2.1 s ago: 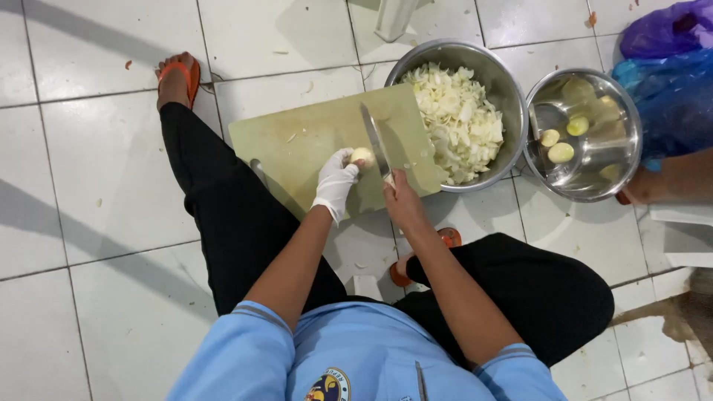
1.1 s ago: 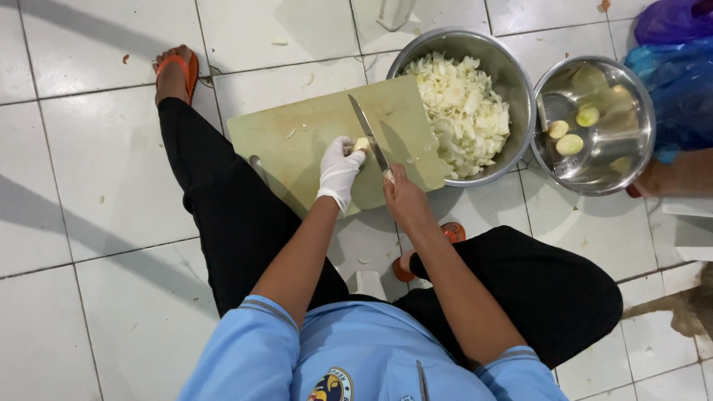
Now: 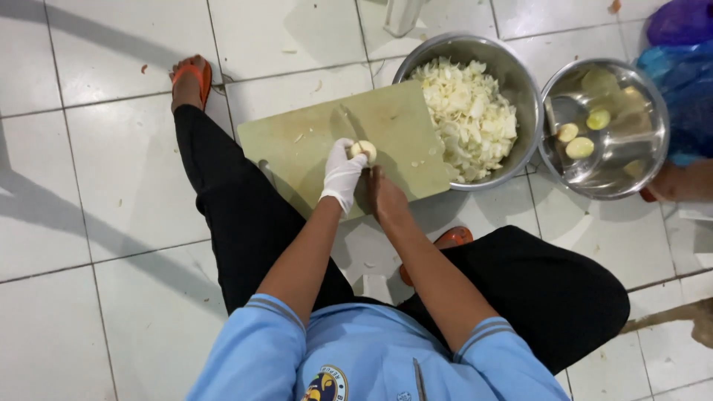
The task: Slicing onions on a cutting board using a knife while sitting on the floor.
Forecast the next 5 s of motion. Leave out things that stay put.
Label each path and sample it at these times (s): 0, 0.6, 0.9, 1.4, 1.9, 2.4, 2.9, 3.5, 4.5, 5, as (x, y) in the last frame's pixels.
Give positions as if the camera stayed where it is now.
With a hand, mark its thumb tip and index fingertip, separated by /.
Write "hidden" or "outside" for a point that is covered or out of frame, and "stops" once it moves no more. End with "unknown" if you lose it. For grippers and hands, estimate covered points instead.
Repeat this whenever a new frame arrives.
kitchen knife with white handle: (359, 138) (422, 152) (417, 155) (387, 153) (378, 146) (377, 138) stops
peeled onion half: (356, 151) (322, 164) stops
left hand: (367, 151)/(354, 143) (372, 171)/(372, 140) (367, 152)/(373, 135) (368, 159)/(371, 145) (374, 163)/(372, 155) (367, 165)/(367, 152) (368, 165)/(373, 158) (368, 164)/(370, 152) (369, 162)/(371, 152) (366, 163)/(370, 160)
right hand: (380, 170)/(373, 173) (420, 179)/(418, 172) (416, 182)/(415, 175) (395, 195)/(397, 179) (388, 205)/(391, 190) (389, 179)/(387, 166) (391, 176)/(389, 165) (391, 167)/(387, 168) (389, 168)/(387, 158) (389, 171)/(388, 159)

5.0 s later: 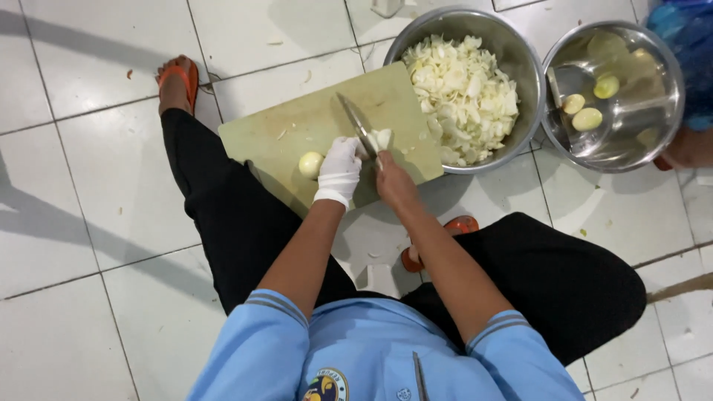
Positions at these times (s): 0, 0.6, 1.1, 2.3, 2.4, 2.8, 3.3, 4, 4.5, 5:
kitchen knife with white handle: (362, 131) (361, 131) (382, 132) (421, 114) (425, 118) (363, 145) (393, 125) (376, 67) (456, 18) (439, 9)
peeled onion half: (358, 148) (356, 147) (354, 148) (354, 147) (354, 148) (354, 152) (343, 199) stops
left hand: (358, 160)/(361, 157) (354, 161)/(357, 158) (356, 162)/(355, 150) (356, 162)/(353, 156) (355, 160)/(352, 154) (356, 161)/(355, 157) (254, 80)/(289, 67) (291, 86)/(363, 62) (272, 89)/(346, 62) (278, 87)/(376, 88)
right hand: (382, 167)/(381, 154) (377, 169)/(378, 160) (393, 171)/(395, 157) (429, 149)/(433, 136) (432, 151)/(438, 137) (381, 181)/(381, 168) (403, 155)/(411, 138) (402, 140)/(396, 119) (448, 104)/(450, 83) (445, 85)/(440, 65)

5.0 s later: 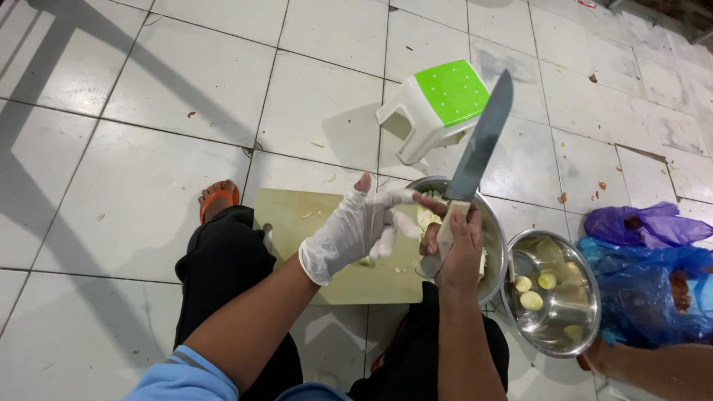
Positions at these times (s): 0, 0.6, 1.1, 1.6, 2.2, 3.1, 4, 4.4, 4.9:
kitchen knife with white handle: (470, 170) (488, 170) (490, 181) (475, 182) (450, 184) (469, 187) (497, 212) (459, 195) (444, 204)
left hand: (359, 169)/(416, 197) (412, 207)/(408, 196) (430, 245)/(445, 218) (422, 235)/(445, 215) (425, 240)/(429, 189) (357, 177)/(391, 164) (314, 159)/(346, 165) (332, 163)/(361, 168) (330, 167)/(354, 174)
right hand: (460, 213)/(459, 201) (483, 211)/(471, 201) (498, 212)/(476, 204) (483, 206)/(445, 221) (458, 214)/(433, 191) (463, 215)/(450, 191) (476, 242)/(479, 225) (456, 243)/(465, 228) (448, 251)/(454, 229)

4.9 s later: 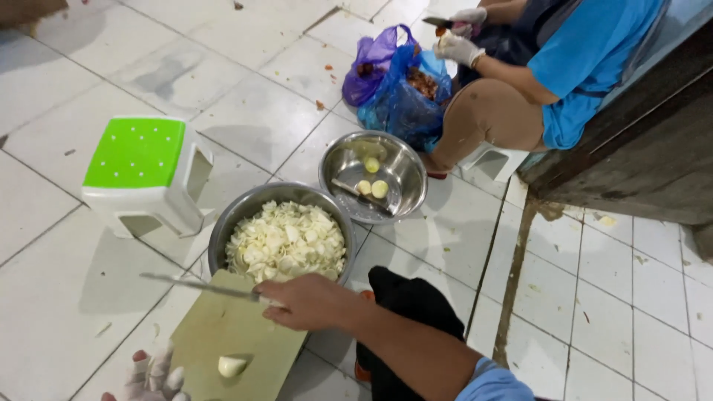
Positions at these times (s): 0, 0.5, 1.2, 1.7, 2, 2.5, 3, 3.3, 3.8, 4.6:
kitchen knife with white handle: (223, 291) (217, 303) (287, 272) (271, 300) (283, 297) (258, 303) (238, 329) (232, 337) (241, 316) (241, 329)
peeled onion half: (231, 365) (231, 365) (231, 365) (249, 341) (244, 339) (236, 342) (220, 348) stops
left hand: (109, 389)/(141, 356) (173, 382)/(194, 358) (167, 383)/(149, 373) (260, 340)/(237, 318) (250, 345)/(243, 324) (241, 344)/(233, 332) (240, 349)/(233, 346) stops
right hand: (275, 311)/(259, 288) (272, 319)/(255, 297) (294, 291)/(293, 273) (290, 315)/(291, 299) (310, 314)/(310, 302) (280, 321)/(278, 306) (277, 344)/(272, 330) (275, 350)/(266, 336) (277, 336)/(269, 321) (276, 343)/(271, 326)

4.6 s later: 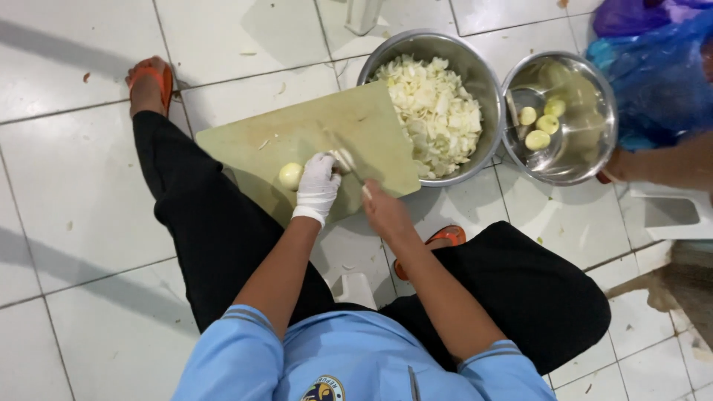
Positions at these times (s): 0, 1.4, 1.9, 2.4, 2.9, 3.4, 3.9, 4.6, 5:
kitchen knife with white handle: (348, 163) (347, 160) (353, 162) (364, 153) (359, 149) (362, 149) (361, 154) (401, 153) (396, 155)
peeled onion half: (334, 163) (330, 159) (340, 156) (346, 151) (345, 146) (344, 147) (339, 152) (350, 151) (375, 152)
left hand: (338, 175)/(337, 170) (334, 170)/(335, 167) (346, 163)/(342, 157) (350, 158)/(346, 154) (351, 155)/(344, 153) (348, 157)/(343, 153) (341, 156)/(339, 154) (354, 159)/(346, 155) (368, 155)/(363, 142)
right hand: (365, 198)/(367, 182) (360, 194)/(357, 185) (365, 197)/(367, 181) (372, 190)/(373, 178) (367, 189)/(369, 180) (371, 189)/(371, 183) (369, 187)/(367, 183) (400, 179)/(404, 172) (403, 171)/(387, 174)

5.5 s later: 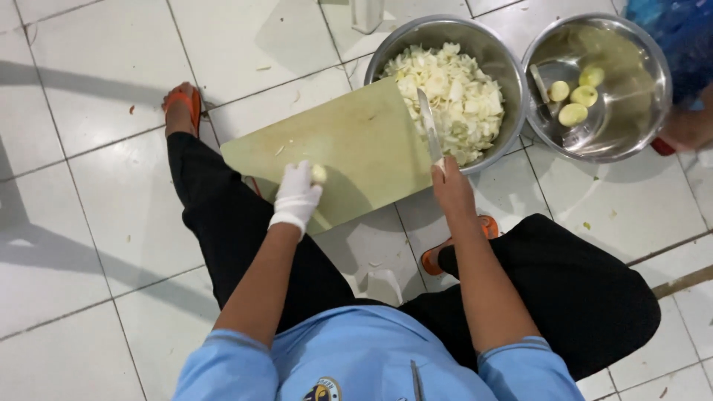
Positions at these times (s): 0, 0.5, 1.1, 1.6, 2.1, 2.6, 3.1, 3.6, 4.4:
kitchen knife with white handle: (432, 136) (363, 160) (355, 158) (352, 146) (354, 140) (357, 145) (359, 142) (357, 144) (347, 146)
peeled onion half: (315, 174) (348, 163) (349, 166) (349, 160) (352, 156) (351, 161) stops
left hand: (316, 189)/(311, 172) (355, 175)/(349, 163) (353, 175)/(351, 165) (351, 171)/(354, 162) (351, 172)/(352, 160) (351, 173)/(352, 166) stops
right hand: (434, 169)/(446, 158) (381, 196)/(382, 187) (378, 197)/(379, 179) (374, 180)/(376, 170) (372, 160)/(376, 178) (378, 177)/(379, 163) (374, 175)/(375, 167) (375, 178)/(379, 164) (368, 171)/(370, 180)

